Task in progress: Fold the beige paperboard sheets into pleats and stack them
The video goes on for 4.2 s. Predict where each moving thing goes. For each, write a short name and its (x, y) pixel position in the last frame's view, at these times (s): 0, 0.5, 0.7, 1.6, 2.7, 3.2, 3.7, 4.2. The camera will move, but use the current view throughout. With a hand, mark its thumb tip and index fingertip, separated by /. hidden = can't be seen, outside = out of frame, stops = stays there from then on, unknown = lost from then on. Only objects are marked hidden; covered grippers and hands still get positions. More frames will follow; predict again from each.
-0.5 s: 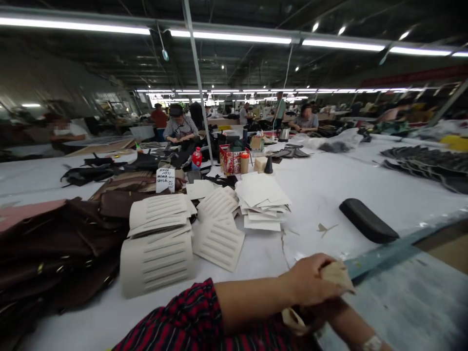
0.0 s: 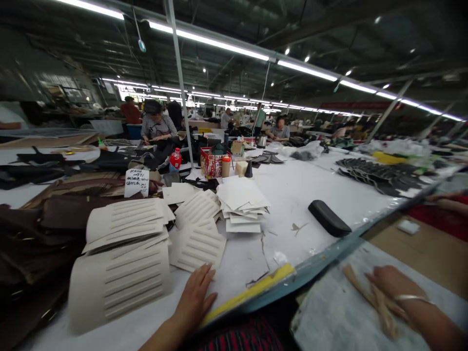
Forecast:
stack of white and beige sheets: (242, 203) (241, 201) (237, 193) stops
tan fabric strip: (379, 300) hidden hidden (346, 261) stops
ribbed cream panel: (201, 250) (201, 250) (201, 250) (208, 258) (222, 250) stops
beige sheet with white back: hidden hidden hidden hidden (270, 194) (257, 241) (257, 248) (233, 244)
clear backing film: hidden hidden hidden hidden hidden hidden (249, 252) (303, 234)
left hand: (213, 289)/(215, 270) (231, 204)/(226, 205) (232, 201)/(229, 201) (214, 284)/(214, 264) (227, 274)/(231, 257) (245, 255)/(246, 256) (242, 246)/(243, 250) (216, 237)/(217, 242)
right hand: (336, 257)/(344, 262) (259, 203)/(252, 207) (250, 199)/(249, 199) (233, 245)/(230, 232) (270, 208)/(273, 213) (244, 264)/(243, 262) (253, 246)/(255, 253) (303, 231)/(310, 224)

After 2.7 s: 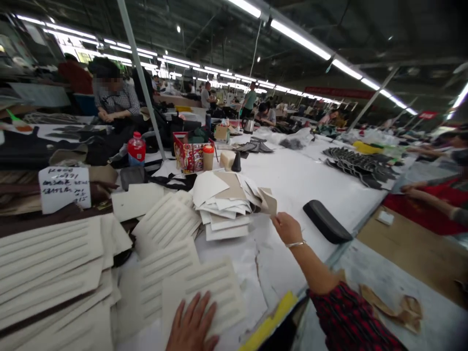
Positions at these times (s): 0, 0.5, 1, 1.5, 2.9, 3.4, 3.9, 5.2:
ribbed cream panel: (203, 297) (195, 327) (195, 327) (195, 327) (195, 327) (203, 323) (213, 325) (180, 320)
ribbed cream panel: (165, 278) (165, 278) (165, 278) (165, 278) (165, 278) (165, 278) hidden (162, 249)
beige sheet with white back: (268, 203) (255, 281) (255, 293) (220, 310) (217, 310) outside (162, 312) outside
clear backing film: hidden hidden (241, 304) (306, 254) (307, 273) stops
left hand: (212, 335)/(218, 308) (239, 311)/(239, 305) (233, 297)/(235, 300) (191, 304)/(192, 313) (197, 336)/(198, 312) (148, 331)/(159, 318) (151, 329)/(168, 314) outside
right hand: (269, 223)/(271, 228) (237, 321)/(236, 313) (249, 290)/(252, 299) (308, 251)/(315, 239) outside/(219, 317) (241, 306)/(241, 305) (250, 324)/(244, 306) (187, 244)/(187, 245)

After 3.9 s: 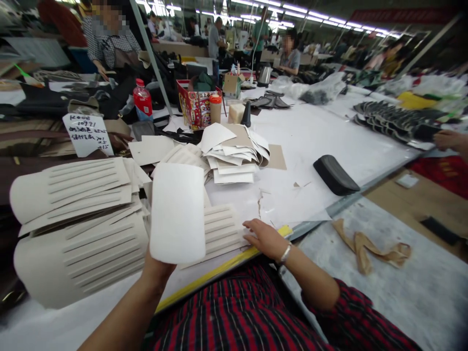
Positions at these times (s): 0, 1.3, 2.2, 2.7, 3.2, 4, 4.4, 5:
ribbed cream panel: (218, 231) (193, 225) (193, 225) hidden hidden hidden hidden hidden
ribbed cream panel: hidden (176, 182) (195, 174) stops
beige sheet with white back: (178, 213) (179, 267) (202, 217) (205, 221) stops
left hand: (170, 220)/(182, 215) (163, 260)/(175, 252) (185, 226)/(185, 222) (190, 235)/(187, 231) (189, 235)/(185, 231) (184, 240)/(182, 237) (178, 245)/(178, 242) (179, 246)/(179, 239)
right hand: (247, 235)/(243, 226) (195, 178)/(195, 179) (227, 217)/(225, 223) (233, 231)/(239, 232) stops

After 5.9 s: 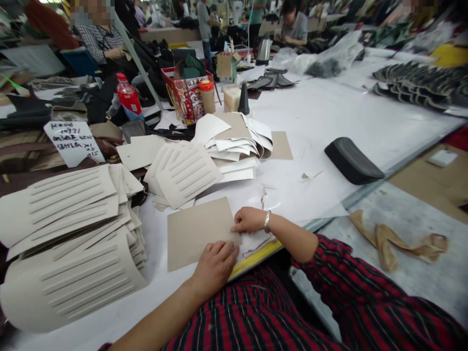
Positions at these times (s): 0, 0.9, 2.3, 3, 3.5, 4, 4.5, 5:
left hand: (234, 261)/(240, 250) (236, 238)/(236, 238) (213, 256)/(216, 244) (198, 278)/(200, 263) (199, 255)/(199, 254) (202, 248)/(191, 247) (192, 238)/(186, 237) (187, 229)/(185, 227)
right hand: (233, 234)/(239, 234) (231, 220)/(233, 218) (229, 228)/(223, 213) (222, 263)/(208, 255) (214, 252)/(211, 247) (212, 245)/(216, 240) (215, 235)/(218, 230) (218, 220)/(219, 218)

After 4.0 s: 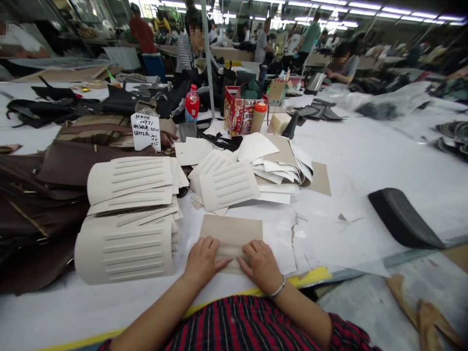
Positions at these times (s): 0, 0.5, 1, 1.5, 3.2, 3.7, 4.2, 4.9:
jar with orange lid: (258, 118) (258, 118) (258, 118) (258, 118) (258, 118) (259, 109) (272, 103) (268, 79)
left hand: (229, 258)/(219, 252) (223, 244)/(217, 241) (220, 234)/(217, 231) (225, 234)/(224, 225) unknown
right hand: (240, 258)/(244, 254) (245, 249)/(248, 244) (251, 235)/(251, 233) (245, 233)/(245, 228) (291, 111)/(283, 114) (253, 109)/(263, 101) (266, 110)/(275, 104) (264, 98)/(269, 88)

